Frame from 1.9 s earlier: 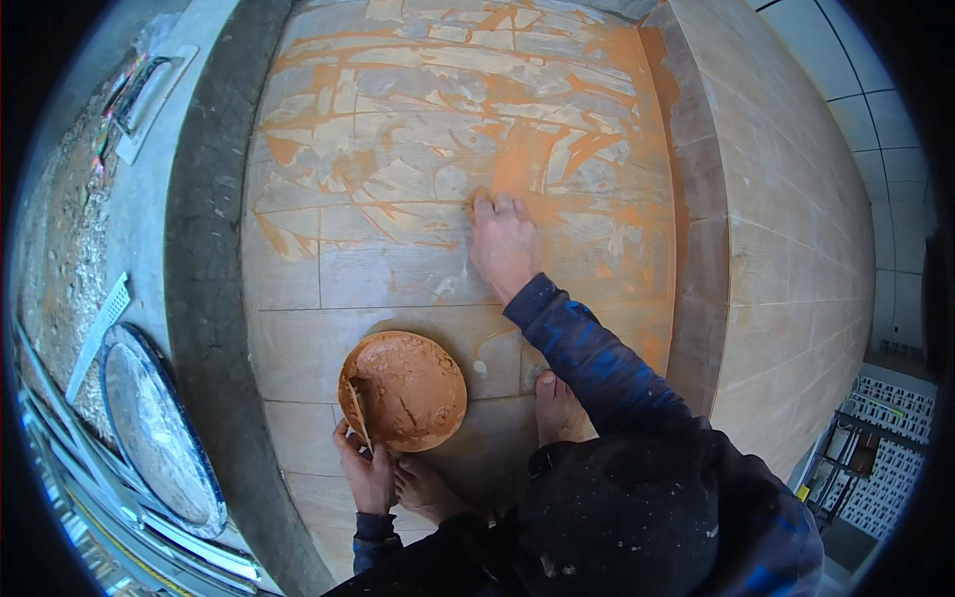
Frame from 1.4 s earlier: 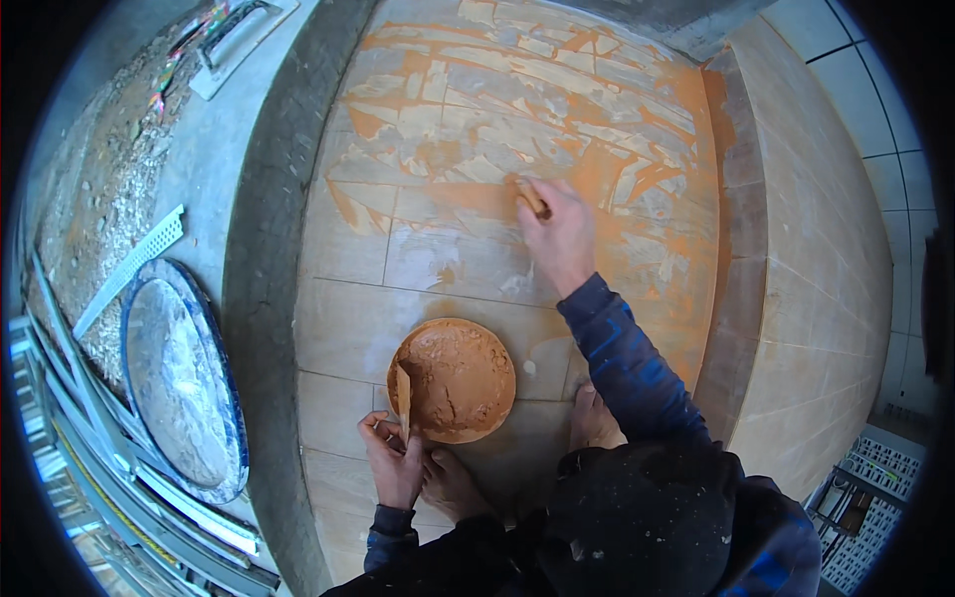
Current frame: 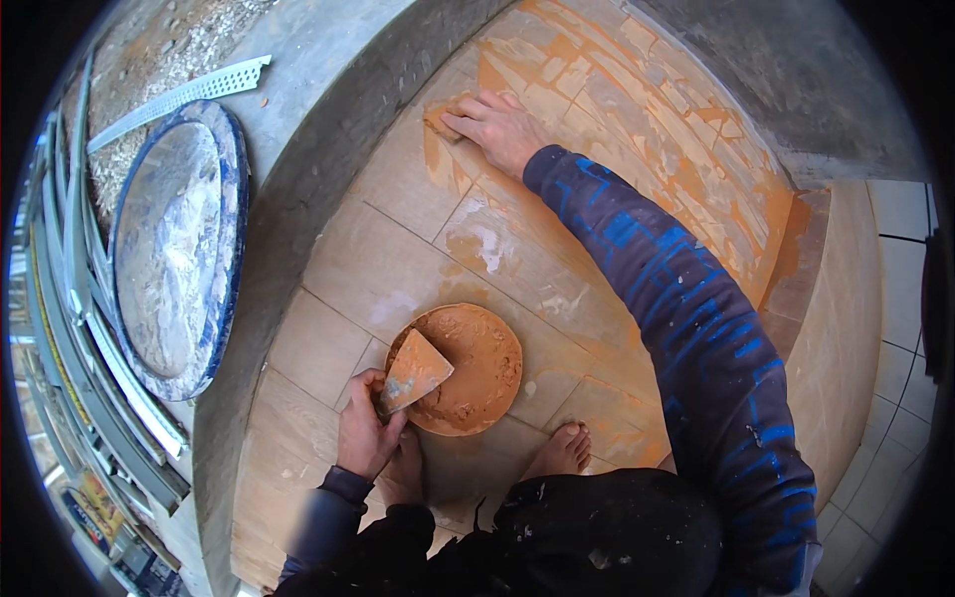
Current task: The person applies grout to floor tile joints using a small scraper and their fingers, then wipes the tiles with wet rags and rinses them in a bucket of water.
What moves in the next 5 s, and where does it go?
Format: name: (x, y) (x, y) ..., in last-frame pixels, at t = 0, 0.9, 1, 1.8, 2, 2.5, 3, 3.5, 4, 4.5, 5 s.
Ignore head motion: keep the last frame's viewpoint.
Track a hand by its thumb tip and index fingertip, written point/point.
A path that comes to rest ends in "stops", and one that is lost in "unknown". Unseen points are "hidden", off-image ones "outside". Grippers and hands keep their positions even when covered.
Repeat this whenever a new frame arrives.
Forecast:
round bowl of orange grout: (455, 370) (444, 368) (444, 371) (377, 417) (371, 418) (370, 414) (379, 420) (375, 424) (373, 413) (408, 402) (407, 416)
green-handled putty knife: (409, 379) (403, 367) (404, 371) (340, 420) (335, 422) (335, 418) (344, 424) (341, 429) (337, 417) (375, 413) (372, 428)
small grout-covered scraper: (443, 121) (414, 207) (452, 142) (419, 306) (375, 205) (355, 213) (447, 313) (432, 310) (428, 286) (573, 267) (516, 288)
left hand: (402, 412)/(378, 378) (384, 377)/(372, 379) (382, 375)/(374, 379) (317, 422)/(317, 433) (314, 423)/(314, 434) (314, 422)/(313, 430) (323, 430)/(322, 436) (319, 434)/(318, 442) (318, 422)/(316, 429) (353, 413)/(344, 410) (355, 432)/(351, 441)
right hand: (483, 135)/(453, 120) (435, 214)/(419, 200) (466, 171)/(451, 152) (435, 292)/(414, 274) (410, 218)/(387, 204) (386, 229)/(362, 213) (485, 326)/(448, 317) (459, 316)/(433, 298) (447, 295)/(417, 277) (576, 296)/(564, 277) (531, 319)/(521, 302)

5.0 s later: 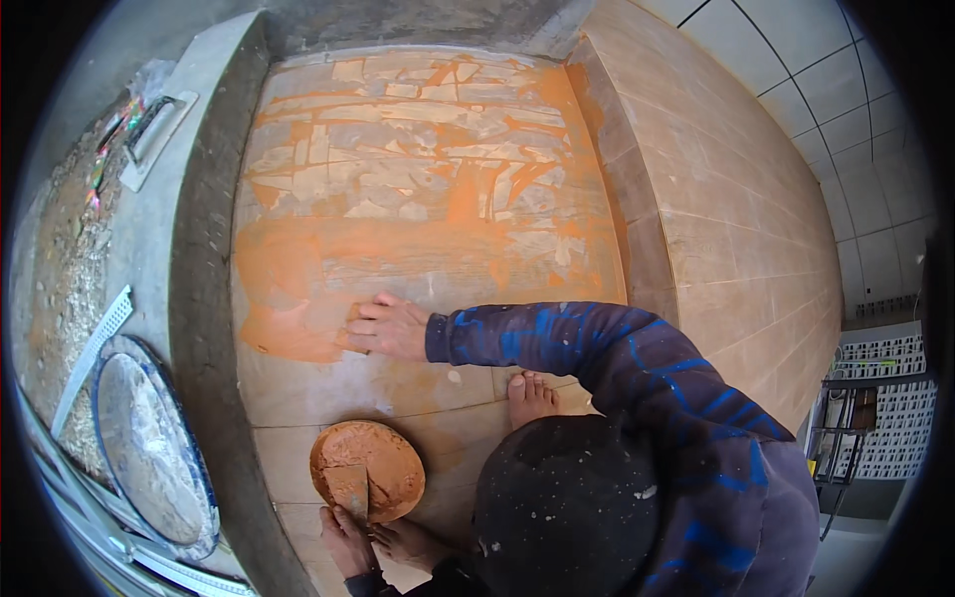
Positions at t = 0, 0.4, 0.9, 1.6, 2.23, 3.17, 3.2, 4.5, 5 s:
round bowl of orange grout: (367, 472) (348, 491) (341, 501) (354, 494) (362, 481) (381, 458) (378, 457) (385, 447) (399, 436)
green-handled putty knife: (351, 497) (333, 513) (330, 522) (342, 521) (349, 511) (370, 485) (369, 484) (376, 481) (391, 472)
small grout-covered scraper: (345, 331) (278, 363) (358, 390) (389, 352) (395, 357) (501, 376) (503, 367) (538, 403) (628, 368)
left hand: (339, 507)/(346, 517) (321, 530)/(324, 534) (328, 540)/(327, 539) (333, 530)/(331, 529) (333, 518)/(338, 520) (352, 495)/(355, 498) (353, 494)/(356, 497) (356, 482)/(358, 482) (376, 476)/(371, 465)
right hand: (373, 342)/(356, 337) (295, 368)/(272, 363) (368, 381)/(346, 382) (424, 361)/(390, 352) (421, 374)/(402, 359) (521, 377)/(497, 367) (526, 363)/(506, 348) (556, 419)/(534, 407) (623, 393)/(626, 370)

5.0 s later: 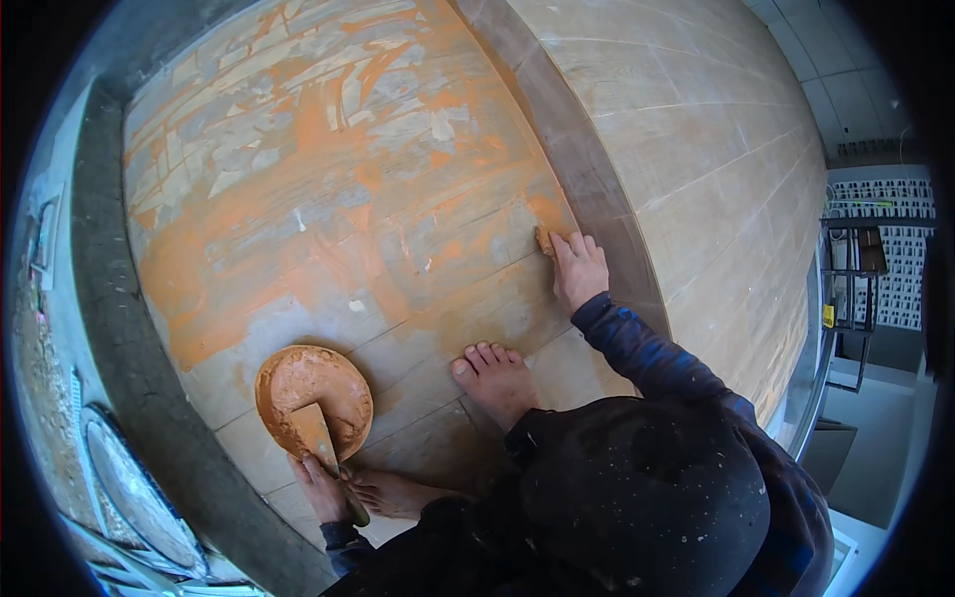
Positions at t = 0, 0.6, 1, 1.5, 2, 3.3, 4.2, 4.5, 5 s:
round bowl of orange grout: (315, 403) (448, 278) (553, 363) (542, 349) (510, 307) (469, 312) (504, 392) (468, 416) (397, 430)
green-handled putty knife: (319, 443) (400, 310) (514, 363) (514, 361) (479, 338) (434, 344) (472, 421) (440, 445) (391, 460)
small grout-covered scraper: (545, 240) (674, 382) (694, 439) (633, 392) hidden hidden (593, 430) (550, 462) (461, 455)
orange-stained rag: hidden (633, 489) (633, 489) (640, 493) (683, 496) (688, 420) (613, 525) (623, 534) (554, 427)
dark blue rag: hidden (644, 501) (644, 501) (644, 501) (644, 501) (644, 501) (644, 519) (656, 520) (661, 515)
left hand: (303, 453)/(301, 443) (493, 319)/(485, 321) (625, 388)/(613, 373) (632, 410)/(625, 390) (609, 399)/(592, 384) (551, 410)/(541, 413) (567, 481)/(563, 474) (521, 511)/(521, 508) (456, 510)/(459, 509)
right hand: (550, 273)/(543, 243) (676, 396)/(675, 374) (691, 449)/(695, 431) (674, 510)/(691, 499) (735, 507)/(732, 501) (722, 432)/(733, 421) (652, 545)/(658, 535) (672, 554)/(674, 545) (584, 483)/(586, 463)

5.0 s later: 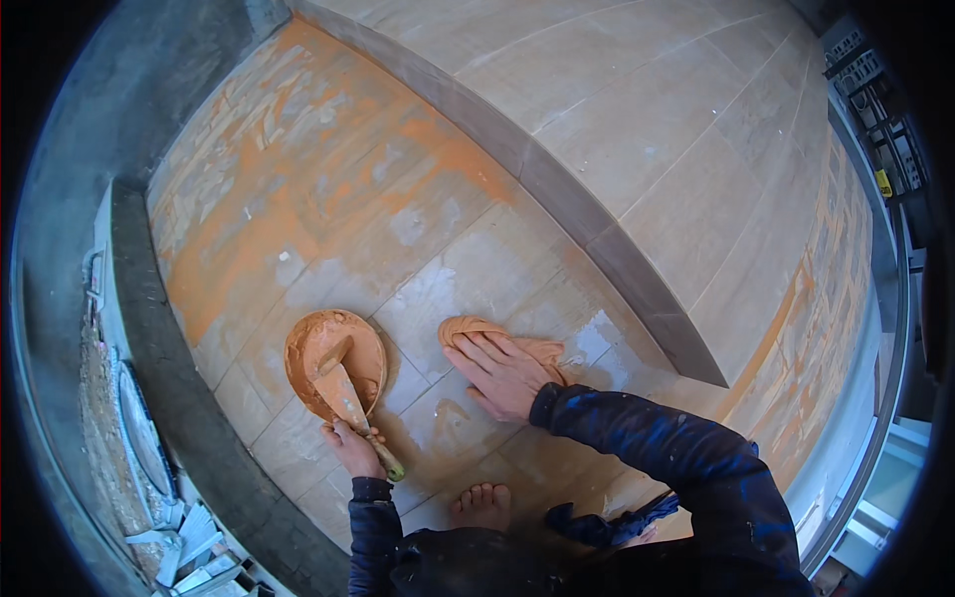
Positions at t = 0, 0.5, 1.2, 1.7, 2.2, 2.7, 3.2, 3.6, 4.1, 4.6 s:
round bowl of orange grout: (336, 366) (337, 361) (343, 353) (379, 371) (385, 379) stops
green-handled putty knife: (349, 406) (349, 404) (355, 395) (394, 419) (403, 428) stops
small grout-covered scraper: (334, 354) (336, 342) (353, 337) hidden hidden hidden hidden hidden hidden hidden
orange-stained rag: (492, 343) (411, 157) (618, 306) (735, 429) (777, 508) (778, 530) (783, 526) (834, 501) (797, 408) (704, 485)
dark blue rag: (612, 524) (612, 524) (612, 524) (612, 524) (612, 524) (612, 524) (743, 472) (792, 417) (755, 359) (637, 420)
left hand: (335, 418)/(343, 420) (337, 402)/(343, 403) (353, 404)/(361, 401) (436, 427)/(426, 414) (712, 501)/(725, 486) (729, 535)/(735, 520) (723, 537)/(737, 522) (768, 526)/(787, 505) (740, 458)/(757, 436) (632, 515)/(640, 501)
right hand: (474, 385)/(451, 348) (376, 152)/(380, 125) (580, 297)/(601, 258) (712, 428)/(732, 396) (767, 535)/(776, 508) (768, 530)/(777, 515) (781, 511)/(791, 506) (839, 447)/(852, 439) (791, 334)/(810, 326) (714, 434)/(731, 405)

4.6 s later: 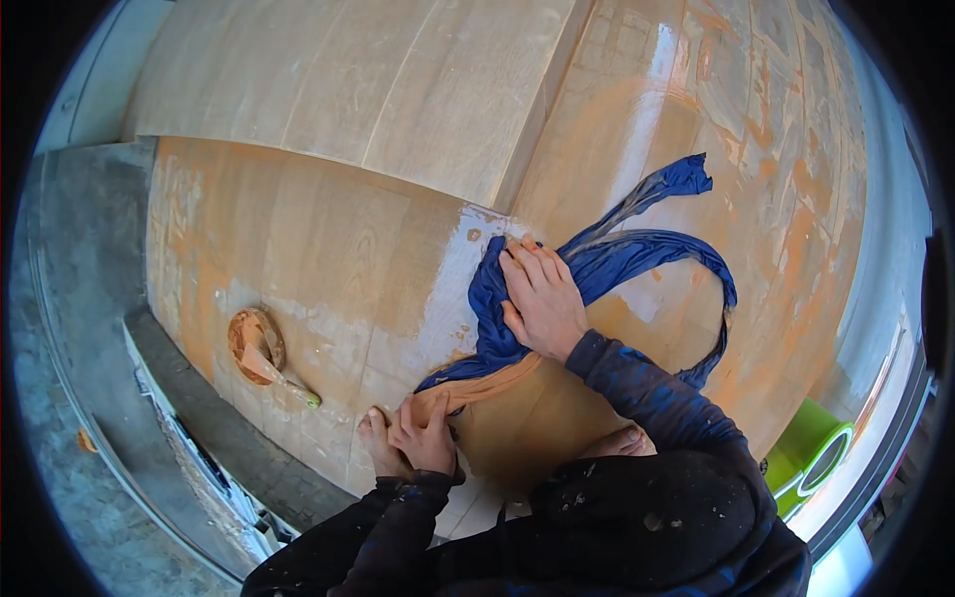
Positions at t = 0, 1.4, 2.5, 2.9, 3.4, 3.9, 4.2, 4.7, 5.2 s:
orange-stained rag: (480, 385) (330, 187) (512, 351) (559, 395) (803, 514) (865, 537) hidden (806, 574) (803, 573)
dark blue rag: (515, 298) (473, 244) (551, 266) (589, 323) (719, 450) (827, 445) (857, 503) (813, 503) (831, 501)
left hand: (455, 423)/(454, 405) (272, 179)/(258, 192) (492, 291)/(472, 254) (580, 352)/(594, 316) (746, 567)/(806, 462) (825, 572)/(847, 532) unknown
right hand: (511, 303)/(508, 253) (600, 41)/(611, 15) (498, 390)/(535, 291) (541, 424)/(572, 362) (762, 550)/(818, 486) unknown

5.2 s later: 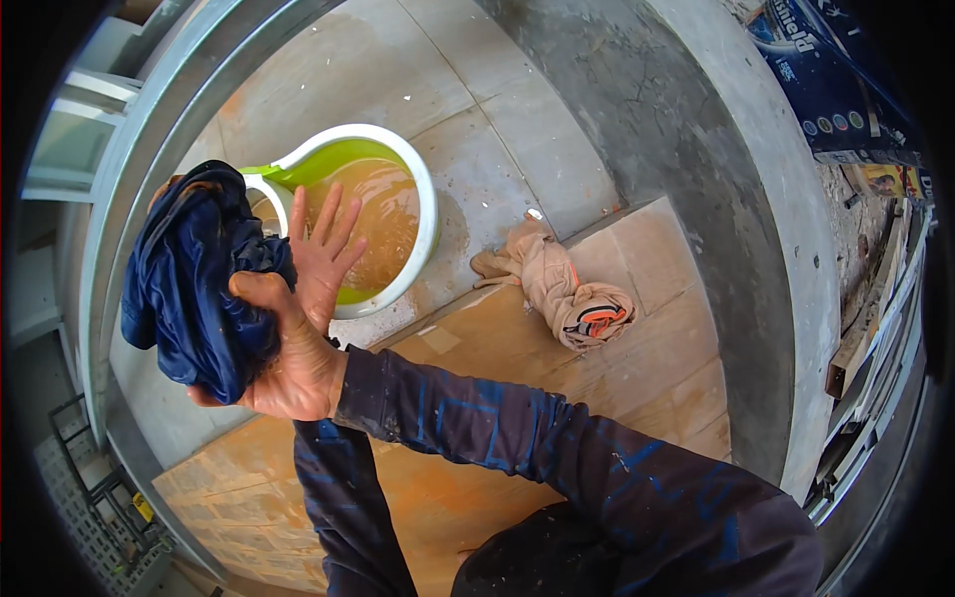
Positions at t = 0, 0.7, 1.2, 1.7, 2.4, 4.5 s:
orange-stained rag: (167, 190) (256, 289) hidden hidden (186, 268) (415, 514)
dark blue rag: (201, 284) (307, 346) (285, 289) (248, 269) (262, 323) (368, 486)
left hand: (266, 275)/(307, 244) (259, 285)/(253, 281) (235, 246)/(231, 245) (191, 248)/(171, 242) (218, 261)/(235, 236) (430, 508)/(404, 504)
right hand: (240, 264)/(184, 289) (306, 368)/(289, 296) (285, 311)/(264, 230) (252, 341)/(242, 235) (253, 380)/(235, 352) (339, 460)/(321, 434)

